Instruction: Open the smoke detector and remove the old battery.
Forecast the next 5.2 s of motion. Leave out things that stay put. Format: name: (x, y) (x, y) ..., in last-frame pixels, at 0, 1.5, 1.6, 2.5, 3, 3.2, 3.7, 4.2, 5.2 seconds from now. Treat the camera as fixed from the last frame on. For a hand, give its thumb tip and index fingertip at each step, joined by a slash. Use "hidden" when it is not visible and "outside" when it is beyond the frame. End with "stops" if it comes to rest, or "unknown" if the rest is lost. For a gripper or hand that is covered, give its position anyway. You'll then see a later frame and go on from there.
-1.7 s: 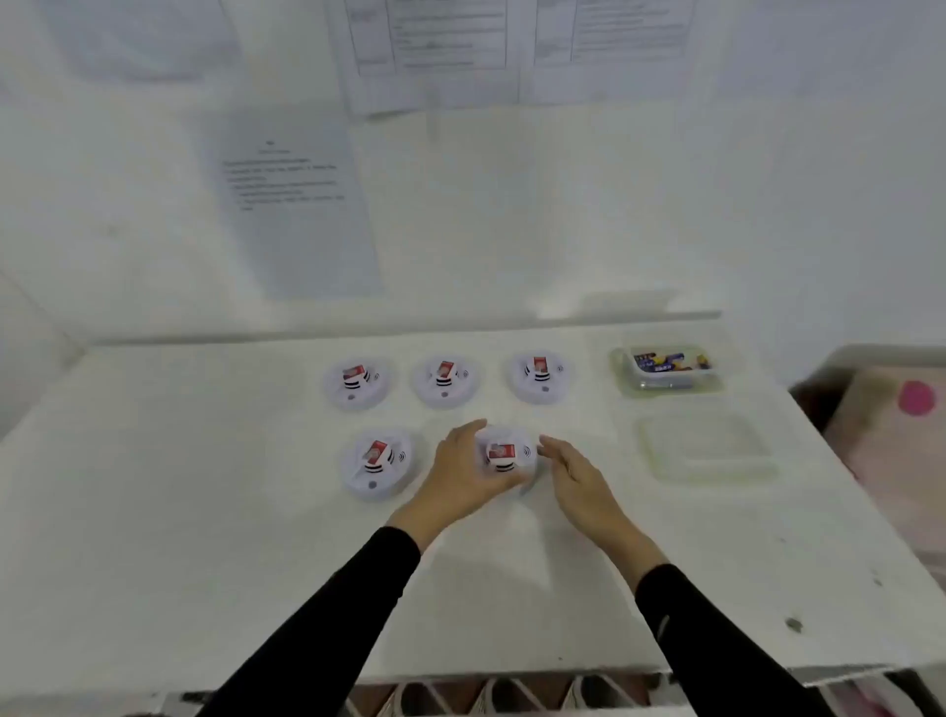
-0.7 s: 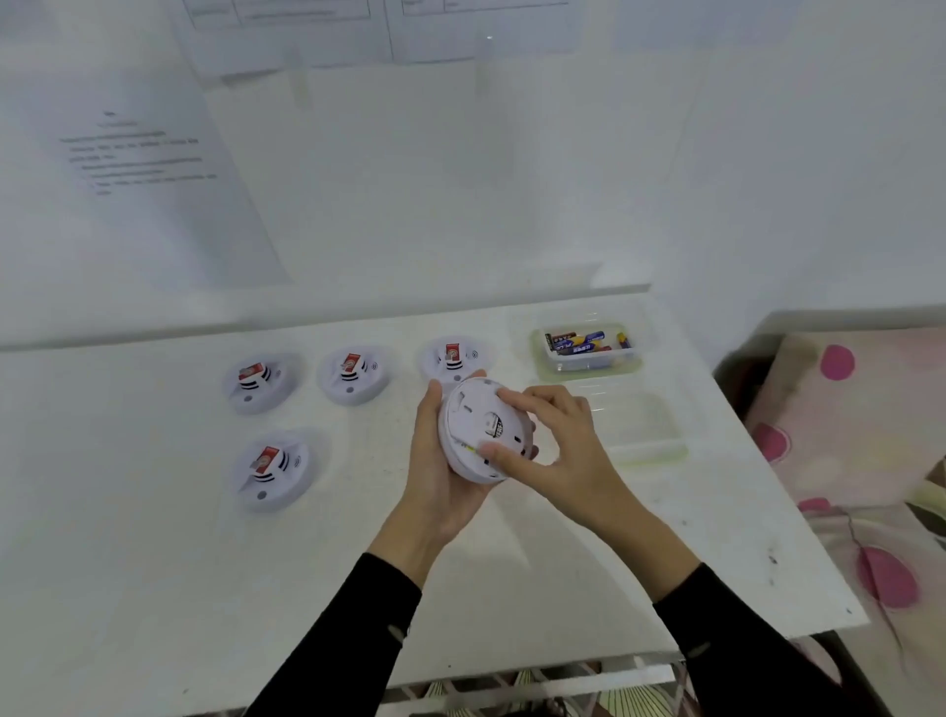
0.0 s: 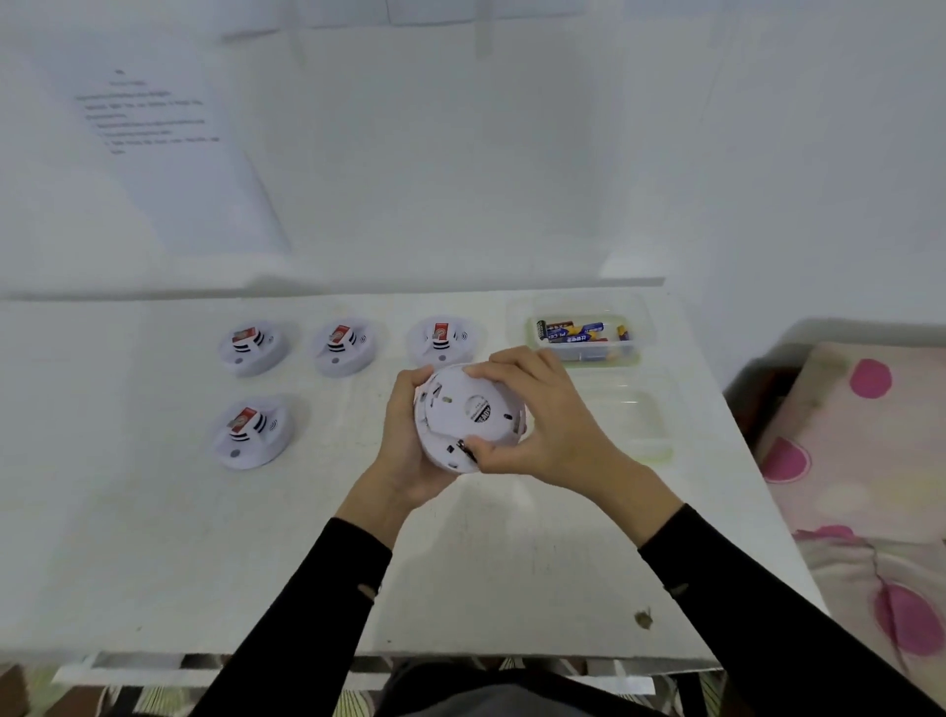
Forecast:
white round smoke detector: (467, 418) (472, 385) (470, 382) (486, 383) (487, 378) (486, 378) (494, 383) (480, 381) (442, 389)
white plastic cover plate: (475, 409) (503, 513) stops
black AA battery: hidden (497, 400) (496, 397) (512, 397) (566, 419) hidden hidden hidden (561, 422)
black AA battery: hidden (487, 395) (485, 392) (495, 396) (495, 391) (495, 391) (507, 392) (494, 390) (581, 423)
left hand: (439, 372)/(494, 383) (439, 342)/(483, 338) (439, 338)/(483, 339) (454, 348)/(493, 346) (450, 346)/(487, 339) (451, 345)/(489, 339) (463, 347)/(499, 342) (447, 353)/(491, 351) (415, 361)/(457, 359)
right hand: (465, 444)/(468, 374) (530, 389)/(514, 377) (525, 389)/(512, 374) (513, 384)/(519, 387) (576, 397)/(571, 400) (540, 384)/(539, 364) (505, 417)/(515, 351) (511, 418)/(489, 403) (509, 466)/(501, 458)

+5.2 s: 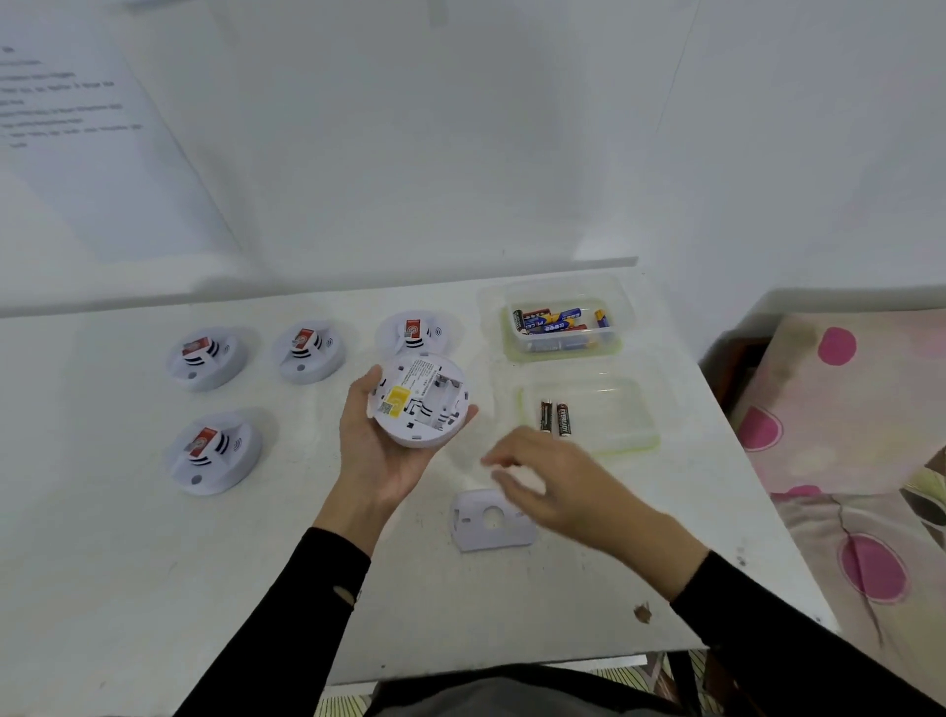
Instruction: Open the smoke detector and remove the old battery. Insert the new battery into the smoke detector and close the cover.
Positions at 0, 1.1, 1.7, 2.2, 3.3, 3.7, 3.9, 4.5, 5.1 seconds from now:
white round smoke detector: (420, 399) (373, 423) stops
white round smoke detector: (414, 334) (414, 334) (414, 334) (421, 318) (472, 446) (474, 447) (475, 447) (479, 442) (483, 419)
white plastic cover plate: (492, 519) (432, 443) stops
white plastic cover plate: hidden hidden hidden hidden (475, 445) (477, 446) (478, 445) (484, 440) (487, 417)
left hand: (388, 367)/(432, 361) (360, 402)/(364, 417) (379, 337)/(365, 322) (445, 352)/(404, 282) (443, 385)/(498, 383) (454, 381)/(506, 405) (455, 376)/(507, 399) (465, 374)/(509, 397) (448, 353)/(506, 372)
right hand: (497, 472)/(487, 465) (436, 462)/(432, 426) (457, 389)/(443, 347) (474, 310)/(472, 284) (471, 477)/(478, 399) (469, 482)/(478, 397) (469, 482)/(467, 388) (477, 477)/(464, 398) (457, 446)/(500, 378)

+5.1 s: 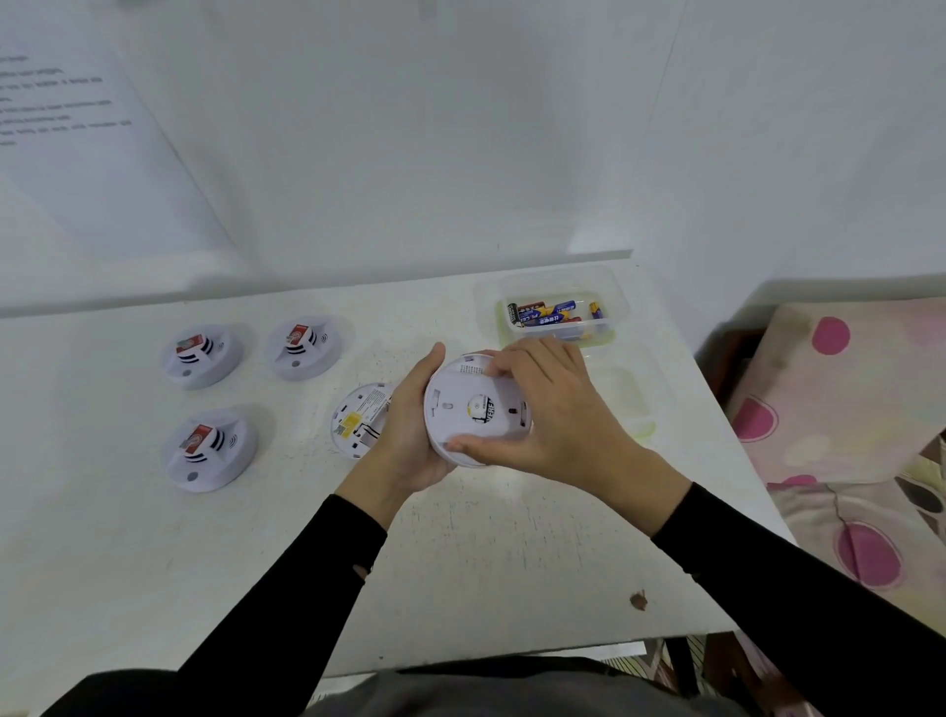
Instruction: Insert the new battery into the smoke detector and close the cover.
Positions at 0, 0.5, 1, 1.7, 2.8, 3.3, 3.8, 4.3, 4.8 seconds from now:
white round smoke detector: (477, 409) (469, 413) (466, 430) (411, 383) (468, 400) (475, 399) (474, 390) (461, 385) (473, 387)
white plastic cover plate: (480, 408) (472, 408) (472, 437) (502, 507) stops
black AA battery: hidden hidden hidden (441, 378) (497, 398) (502, 398) (503, 386) (575, 410) (575, 410)
black AA battery: hidden hidden hidden (427, 381) (484, 398) (490, 398) (488, 388) (476, 381) (489, 385)
left hand: (441, 346)/(500, 364) (438, 346)/(495, 374) (459, 349)/(509, 395) (374, 338)/(442, 347) (445, 349)/(485, 368) (452, 348)/(490, 370) (448, 345)/(487, 359) (433, 341)/(470, 348) (447, 340)/(486, 356)
right hand: (452, 437)/(493, 369) (464, 446)/(460, 372) (483, 481)/(445, 407) (516, 541)/(492, 501) (520, 373)/(501, 373) (521, 374)/(504, 374) (503, 359)/(512, 353) (576, 367)/(572, 370) (502, 404)/(496, 389)

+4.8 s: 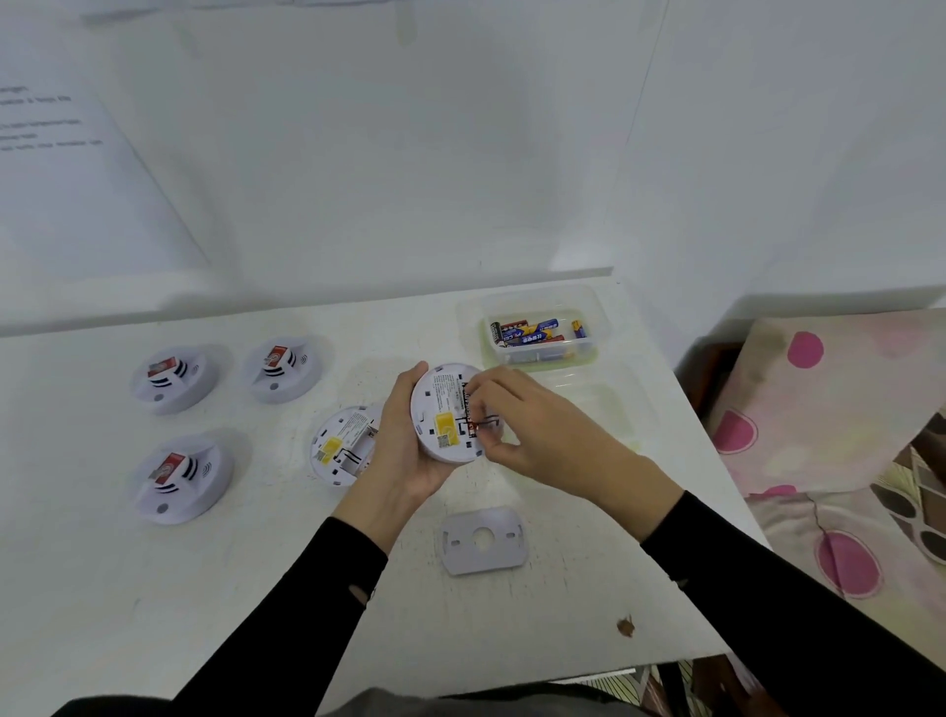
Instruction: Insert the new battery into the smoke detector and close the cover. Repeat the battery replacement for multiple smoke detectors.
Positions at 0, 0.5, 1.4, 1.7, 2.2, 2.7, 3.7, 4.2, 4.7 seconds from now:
white round smoke detector: (455, 412) (452, 402) (436, 409) (412, 404) (343, 354) (366, 339) (380, 343) stops
white round smoke detector: (281, 368) (281, 368) (281, 368) (281, 368) (281, 368) (281, 368) (281, 368) (326, 349) (408, 395)
white plastic cover plate: (483, 540) (483, 540) (483, 540) (485, 543) (438, 429) (412, 354) (419, 350) (430, 354) (430, 354)
white plastic cover plate: hidden hidden hidden hidden hidden hidden hidden (316, 336) (403, 391)
black AA battery: (471, 409) (477, 404) (559, 421) (580, 426) stops
left hand: (429, 364)/(469, 380) (427, 356)/(476, 370) (412, 367)/(457, 373) (375, 358)/(433, 369) (320, 329)/(352, 328) (345, 328)/(351, 344) (325, 369)/(254, 333) (280, 310)/(340, 307) (351, 354)/(427, 352)
right hand: (485, 429)/(480, 414) (489, 421)/(469, 405) (566, 389)/(568, 382) (487, 564)/(475, 531) (446, 459)/(430, 422) (425, 366)/(418, 343) (426, 352)/(419, 327) (357, 345)/(354, 318) (394, 428)/(400, 350)

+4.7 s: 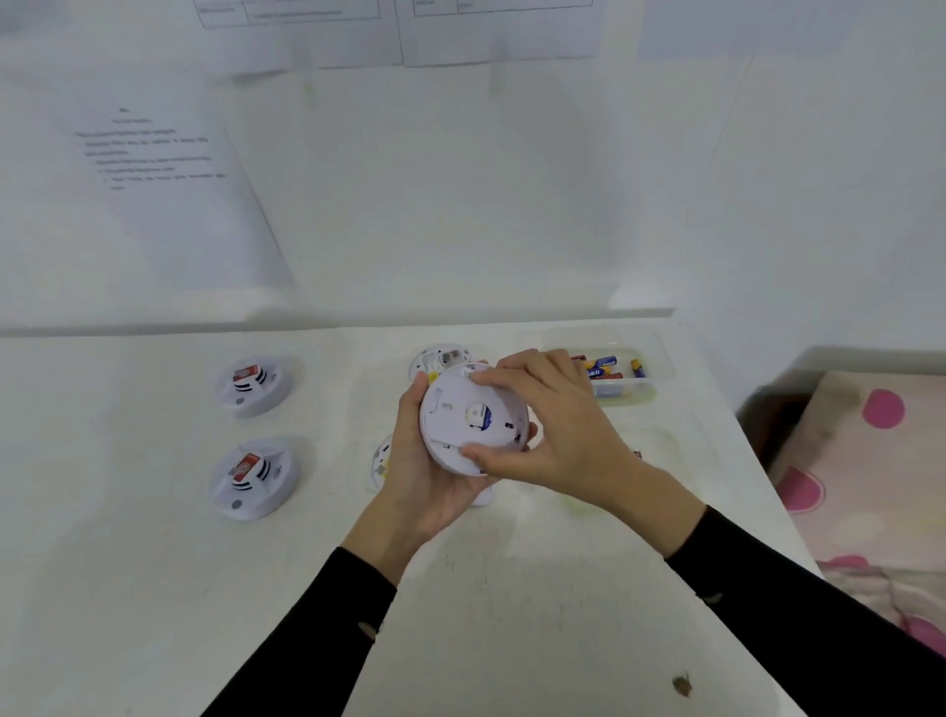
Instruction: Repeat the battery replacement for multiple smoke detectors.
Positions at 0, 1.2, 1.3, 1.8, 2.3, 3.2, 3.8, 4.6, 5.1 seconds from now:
white round smoke detector: (475, 420) (471, 432) (483, 436) (523, 451) (518, 441) (506, 432) (522, 432) (529, 436) (505, 430)
white plastic cover plate: (477, 415) (559, 576) (558, 572) stops
blue and yellow AA battery: hidden (501, 433) (513, 437) (552, 455) (556, 446) hidden hidden hidden (598, 452)
blue and yellow AA battery: hidden (487, 432) (498, 435) (537, 453) (536, 443) (521, 431) (538, 435) (551, 440) (579, 419)
left hand: (428, 376)/(498, 380) (443, 396)/(498, 392) (459, 394)/(509, 391) (499, 401)/(541, 402) (504, 393)/(540, 398) (486, 386)/(525, 386) (503, 383)/(538, 383) (516, 387)/(554, 393) (489, 385)/(528, 388)
right hand: (466, 450)/(475, 376) (555, 613)/(546, 550) (552, 605)/(548, 563) (600, 437)/(568, 434) (575, 430)/(572, 436) (586, 413)/(580, 406) (555, 456)/(547, 429) (566, 461)/(555, 435) (615, 416)/(597, 398)

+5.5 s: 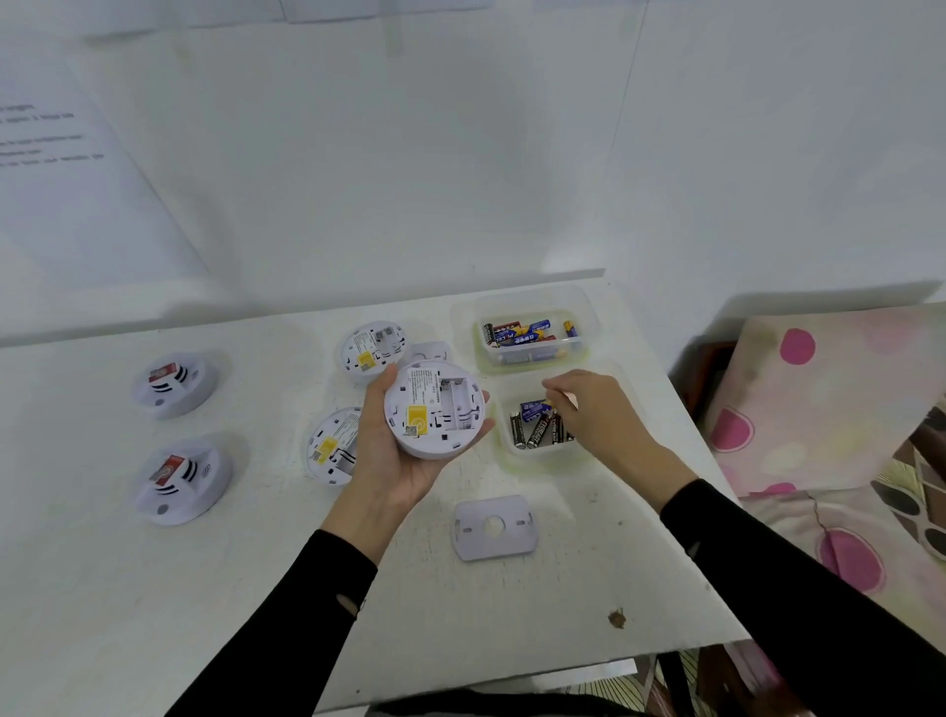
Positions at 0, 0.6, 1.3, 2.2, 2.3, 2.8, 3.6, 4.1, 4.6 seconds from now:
white round smoke detector: (435, 408) (355, 403) (238, 370) (248, 353) (255, 358) (266, 362) stops
white round smoke detector: (173, 383) (173, 383) (173, 383) (173, 383) (173, 383) (173, 383) (131, 355) (257, 392) (380, 430)
white plastic cover plate: (494, 528) (475, 527) (384, 452) (309, 368) (311, 369) (314, 366) hidden hidden (273, 376)
left hand: (406, 365)/(454, 364) (327, 368)/(379, 360) (214, 341)/(263, 342) (221, 351)/(242, 357) (229, 357)/(249, 361) (234, 359)/(241, 359) (84, 318)/(169, 328) (221, 348)/(288, 348) (342, 379)/(408, 382)
right hand: (555, 390)/(544, 381) (481, 555)/(468, 516) (385, 484)/(385, 440) (314, 382)/(316, 347) (311, 384)/(316, 350) (303, 383)/(312, 343) (189, 354)/(186, 336) (225, 417)/(258, 343) (364, 468)/(376, 388)

